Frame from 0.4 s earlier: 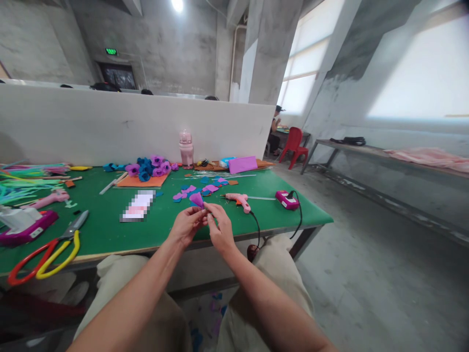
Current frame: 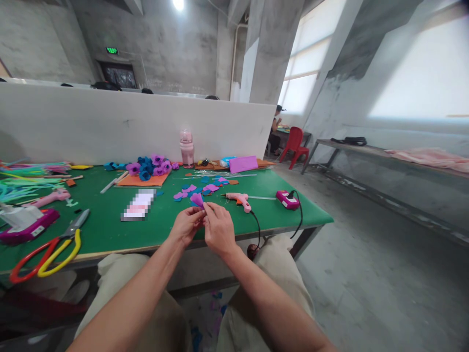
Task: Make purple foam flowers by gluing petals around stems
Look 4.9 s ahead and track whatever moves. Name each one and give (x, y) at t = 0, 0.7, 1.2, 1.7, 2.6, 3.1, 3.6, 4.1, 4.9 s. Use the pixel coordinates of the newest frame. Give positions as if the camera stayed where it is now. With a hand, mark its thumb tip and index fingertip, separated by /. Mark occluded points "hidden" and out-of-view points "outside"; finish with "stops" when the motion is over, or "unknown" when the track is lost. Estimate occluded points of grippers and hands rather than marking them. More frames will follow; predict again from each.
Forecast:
purple foam flower on a green stem: (198, 200) (205, 203) (208, 204) (208, 203) (207, 201) (206, 201) (211, 205) (215, 207) (208, 203)
left hand: (210, 211)/(203, 212) (215, 216)/(208, 215) (217, 216)/(210, 217) (217, 216)/(211, 217) (214, 213)/(207, 215) (210, 211)/(208, 213) (211, 214)/(211, 215) (213, 217)/(215, 214) (215, 215)/(211, 216)
right hand: (206, 220)/(201, 203) (207, 214)/(209, 209) (208, 213)/(209, 212) (210, 212)/(210, 212) (225, 203)/(223, 206) (219, 208)/(215, 206) (212, 216)/(211, 206) (212, 215)/(212, 212) (218, 208)/(218, 211)

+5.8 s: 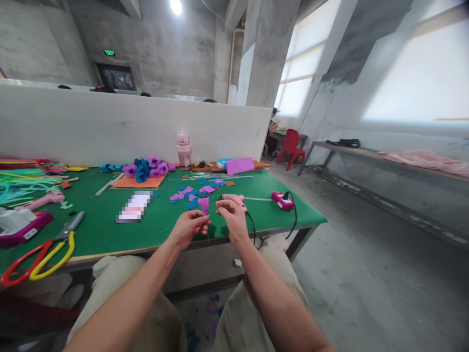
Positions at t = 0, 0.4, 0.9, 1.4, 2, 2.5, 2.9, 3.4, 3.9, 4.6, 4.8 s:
purple foam flower on a green stem: (204, 205) (202, 205) (201, 203) (201, 202) (197, 201) (191, 198) (196, 199) (199, 201) (188, 195) (200, 199) (203, 199)
left hand: (211, 217)/(206, 218) (209, 216)/(204, 217) (209, 215)/(203, 216) (210, 216)/(209, 215) (209, 212)/(204, 214) (203, 208)/(199, 212) (206, 211)/(207, 212) (207, 213)/(208, 217) (199, 205)/(201, 204) (206, 210)/(201, 202) (206, 213)/(202, 201)
right hand: (220, 208)/(218, 206) (219, 207)/(218, 209) (219, 206)/(218, 206) (210, 214)/(216, 216) (206, 213)/(211, 218) (210, 210)/(214, 215) (211, 209)/(212, 214) (209, 213)/(204, 216) (199, 256)/(202, 258) (208, 213)/(210, 214) (199, 216)/(206, 214)

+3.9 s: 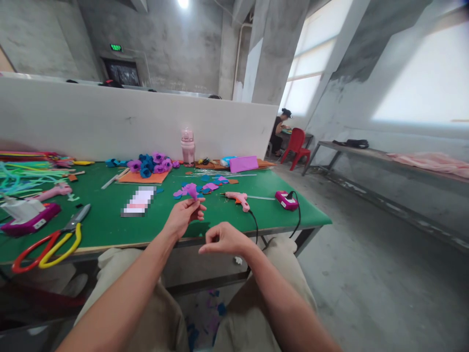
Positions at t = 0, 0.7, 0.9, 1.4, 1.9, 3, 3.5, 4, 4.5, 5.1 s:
purple foam flower on a green stem: (192, 192) (203, 195) (207, 195) (208, 199) (203, 196) (213, 207) (224, 198) (214, 194) (217, 197) (195, 187)
left hand: (203, 202)/(205, 200) (209, 207)/(205, 199) (210, 209)/(205, 198) (213, 211)/(207, 199) (211, 207)/(202, 198) (212, 219)/(214, 221) (211, 210)/(215, 207) (218, 216)/(219, 220) (205, 216)/(207, 226) (201, 204)/(203, 204)
right hand: (202, 251)/(205, 254) (211, 210)/(213, 211) (202, 212)/(209, 211) (207, 210)/(210, 211) (220, 201)/(217, 203) (214, 220)/(215, 223) (220, 207)/(218, 214) (213, 207)/(213, 208) (204, 216)/(197, 211) (194, 233)/(202, 239)

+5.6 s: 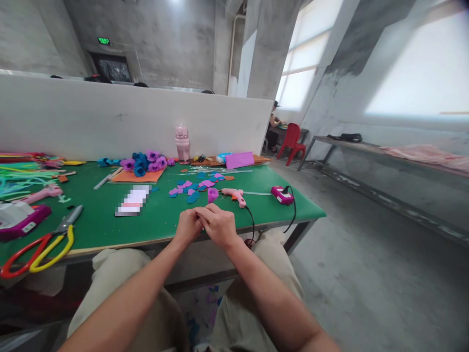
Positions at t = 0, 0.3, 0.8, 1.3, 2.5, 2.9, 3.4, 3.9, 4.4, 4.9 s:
purple foam flower on a green stem: (213, 196) (199, 189) (154, 171) (182, 181) (210, 202) (205, 200) (212, 203) (204, 201) (210, 207) (212, 208)
left hand: (203, 217)/(204, 224) (201, 208)/(203, 213) (171, 186)/(170, 187) (193, 196)/(193, 195) (211, 211)/(211, 208) (202, 206)/(202, 205) (208, 210)/(206, 211) (203, 206)/(204, 205) (203, 205)/(207, 206) (205, 208)/(209, 207)
right hand: (201, 215)/(195, 213) (202, 217)/(199, 220) (188, 295)/(197, 292) (210, 227)/(207, 227) (207, 207)/(206, 205) (219, 198)/(216, 205) (203, 210)/(206, 205) (214, 206)/(211, 194) (216, 202)/(212, 199) (217, 202)/(212, 206)

